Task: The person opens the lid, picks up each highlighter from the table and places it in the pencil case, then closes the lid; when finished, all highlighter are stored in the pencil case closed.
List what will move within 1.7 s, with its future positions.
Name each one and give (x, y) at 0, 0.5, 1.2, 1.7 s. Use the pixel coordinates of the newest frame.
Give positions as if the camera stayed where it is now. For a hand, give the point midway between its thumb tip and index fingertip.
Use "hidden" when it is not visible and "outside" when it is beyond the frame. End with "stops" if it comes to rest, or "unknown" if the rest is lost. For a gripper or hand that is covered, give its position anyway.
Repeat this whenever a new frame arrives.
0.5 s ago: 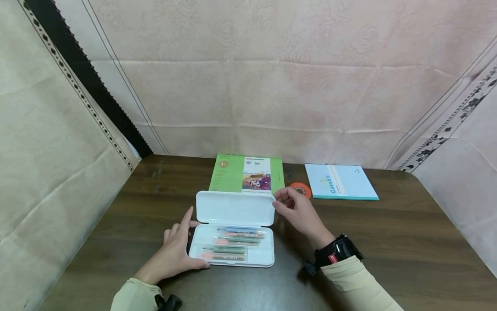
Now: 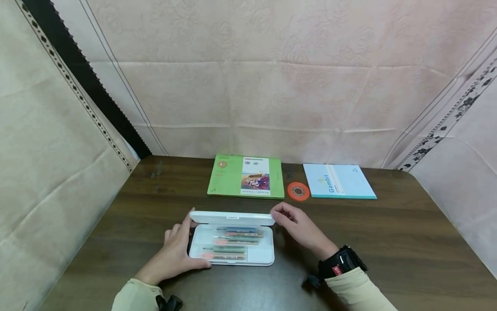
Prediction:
white plastic pencil case: (232, 238) (233, 243) (245, 237) (245, 238)
left hand: (202, 234) (193, 221) (208, 237) (210, 239)
right hand: (269, 214) (270, 221) (280, 227) (278, 230)

